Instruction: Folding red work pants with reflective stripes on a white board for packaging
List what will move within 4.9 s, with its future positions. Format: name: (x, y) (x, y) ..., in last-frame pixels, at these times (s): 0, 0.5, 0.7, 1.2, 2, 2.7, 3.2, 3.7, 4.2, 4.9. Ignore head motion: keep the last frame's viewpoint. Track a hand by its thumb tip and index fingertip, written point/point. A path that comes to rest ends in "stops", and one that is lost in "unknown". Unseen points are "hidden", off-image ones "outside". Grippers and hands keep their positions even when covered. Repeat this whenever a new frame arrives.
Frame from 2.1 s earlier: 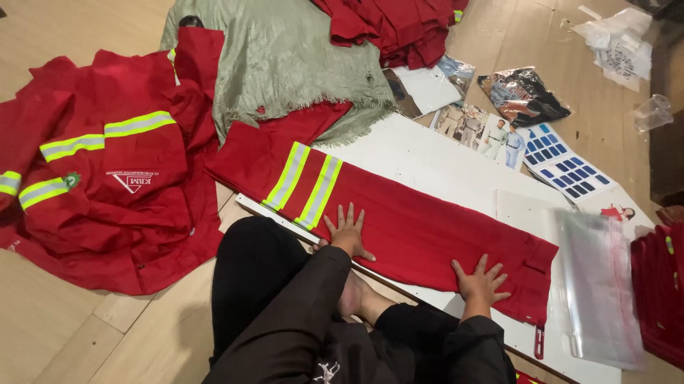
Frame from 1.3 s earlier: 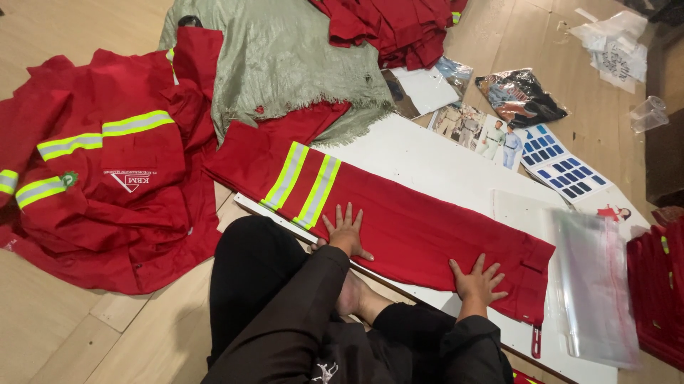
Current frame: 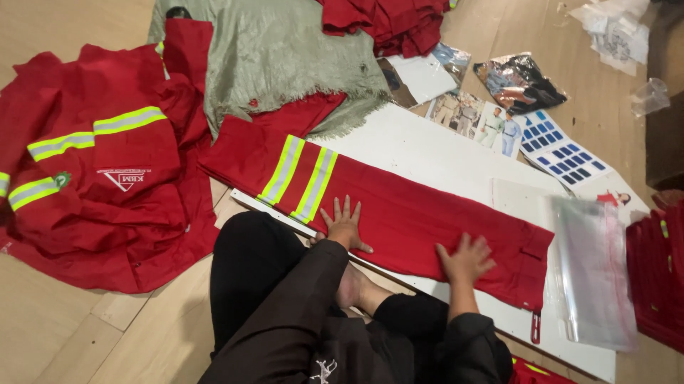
left hand: (372, 251)/(358, 204) (371, 254)/(358, 208) (370, 255)/(358, 208) (368, 256)/(356, 208) (368, 256)/(355, 208) (368, 255)/(355, 208) (368, 256)/(356, 208) (368, 257)/(356, 208) (368, 265)/(357, 214) (365, 267)/(355, 217)
right hand: (437, 243)/(466, 234) (395, 242)/(413, 226) (429, 242)/(454, 235) (470, 252)/(500, 252) (476, 255)/(500, 255) (480, 257)/(500, 256) (479, 257)/(500, 257) (480, 257)/(500, 256) (407, 239)/(422, 224) (426, 213)/(447, 202)

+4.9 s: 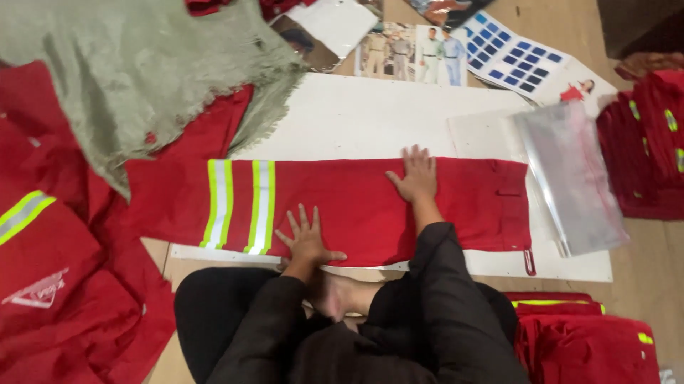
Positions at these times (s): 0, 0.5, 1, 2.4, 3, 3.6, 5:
red work pants with reflective stripes: (337, 209) (337, 209) (337, 209) (338, 206) (338, 204) (340, 207) (408, 214)
left hand: (345, 258)/(315, 209) (344, 259)/(317, 210) (340, 259)/(318, 210) (344, 250)/(319, 200) (344, 248)/(318, 197) (344, 249)/(317, 199) (344, 240)/(334, 213)
right hand: (386, 172)/(404, 150) (465, 173)/(487, 161) (503, 193)/(533, 191) (497, 226)/(521, 228) (495, 223)/(518, 225) (495, 221)/(514, 220) (350, 230)/(359, 204)

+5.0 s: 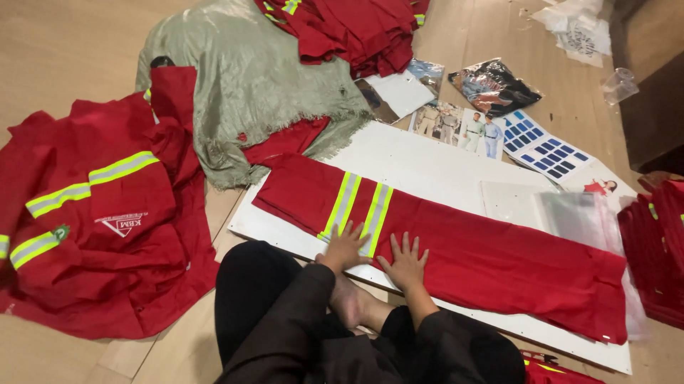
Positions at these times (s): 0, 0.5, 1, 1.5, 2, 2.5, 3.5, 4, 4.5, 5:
red work pants with reflective stripes: (436, 246) (444, 238) (441, 248) (444, 240) (437, 234) (442, 234) (439, 233) (437, 238) stops
left hand: (372, 260)/(368, 236) (262, 203)/(255, 201) (271, 202)/(263, 200) (282, 190)/(277, 193) (287, 161)/(281, 158) (274, 180)/(260, 183) (397, 251)/(398, 252) (391, 243)/(387, 248) (377, 235)/(374, 238) (360, 229)/(359, 231)
right hand: (379, 256)/(392, 236) (382, 257)/(389, 239) (424, 290)/(426, 283) (423, 280)/(425, 276) (424, 264)/(427, 262) (414, 262)/(416, 266) (402, 268)/(395, 274) (423, 267)/(424, 271) stops

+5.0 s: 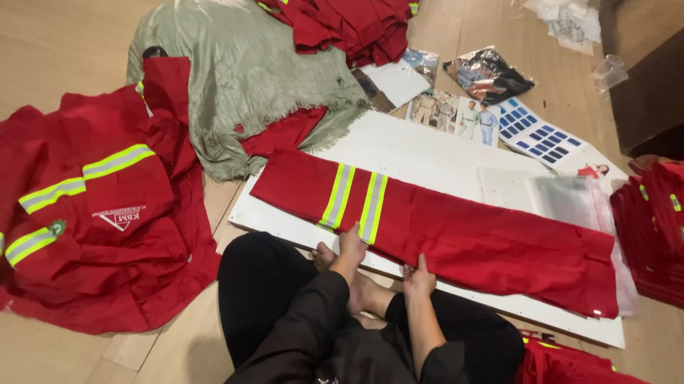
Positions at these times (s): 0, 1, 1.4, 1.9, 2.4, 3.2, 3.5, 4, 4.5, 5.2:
red work pants with reflective stripes: (432, 231) (425, 230) (429, 238) (419, 232) (427, 237) (429, 240) (424, 236) (428, 231) (421, 228) (408, 237)
left hand: (356, 219)/(354, 221) (283, 206)/(276, 206) (286, 209)/(281, 209) (273, 203)/(273, 209) (264, 214)/(258, 222) (245, 208)/(242, 209) (245, 205)/(246, 205) (262, 208)/(256, 209) (248, 201)/(242, 215) (264, 196)/(263, 195)
right hand: (422, 252)/(424, 260) (441, 266)/(440, 270) (469, 287)/(473, 292) (497, 286)/(496, 294) (522, 293)/(539, 310) (452, 254)/(472, 243) (435, 253)/(454, 242) (439, 249)/(458, 240) (434, 248)/(453, 238) (416, 241)/(426, 227)

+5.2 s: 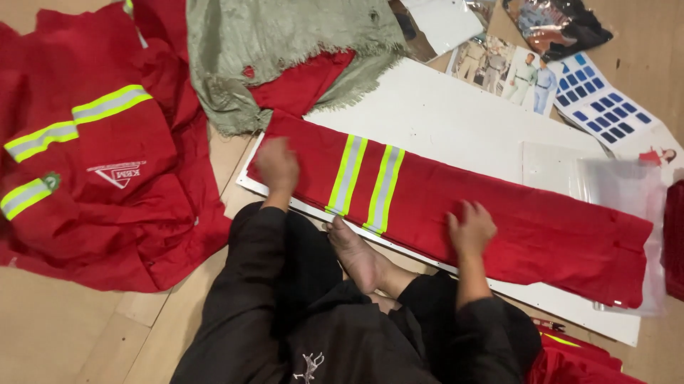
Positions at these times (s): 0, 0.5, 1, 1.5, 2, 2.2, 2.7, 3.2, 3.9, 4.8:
red work pants with reflective stripes: (445, 211) (445, 211) (445, 211) (445, 211) (452, 220) (448, 229) (464, 216) (464, 216) (454, 220) (428, 214)
left hand: (289, 151)/(287, 149) (369, 190)/(355, 160) (350, 191)/(337, 154) (349, 191)/(334, 155) (337, 179)/(331, 159) (326, 155)/(338, 148) (354, 168)/(347, 145) (428, 247)/(424, 212) (424, 248)/(423, 212) (285, 175)/(259, 172)
right hand: (450, 215)/(464, 201) (405, 188)/(429, 174) (556, 238)/(590, 242) (600, 240)/(642, 253) (584, 250)/(589, 235) (587, 256)/(578, 253) (566, 243)/(586, 231) (475, 248)/(492, 226) (620, 311)/(638, 338) (491, 256)/(513, 245)

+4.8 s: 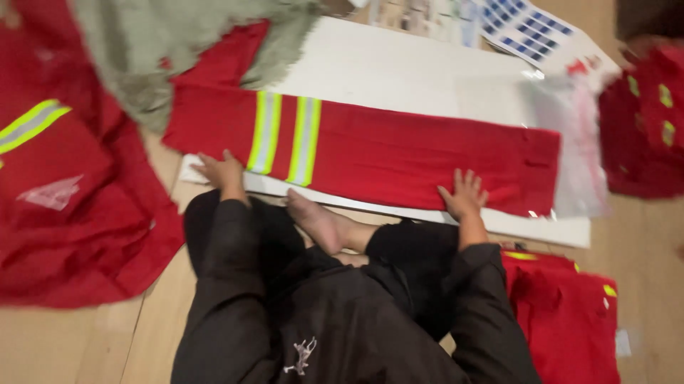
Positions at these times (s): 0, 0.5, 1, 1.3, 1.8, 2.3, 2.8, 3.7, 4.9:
red work pants with reflective stripes: (363, 151) (352, 147) (340, 134) (341, 132) (340, 134) (350, 137) (409, 161) (382, 153) (373, 148)
left hand: (225, 152)/(198, 154) (238, 144)/(232, 146) (233, 151)/(223, 151) (219, 134)/(221, 137) (206, 134)/(220, 127) (248, 86)/(264, 93) (401, 205)/(401, 183) (281, 154)/(277, 145) (275, 163)/(278, 158)
right hand: (439, 184)/(457, 170) (333, 172)/(344, 152) (313, 117)/(331, 100) (311, 116)/(332, 97) (308, 128)/(328, 108) (298, 200)/(319, 172) (323, 193)/(330, 188) (416, 188)/(420, 189) (448, 174)/(460, 180)

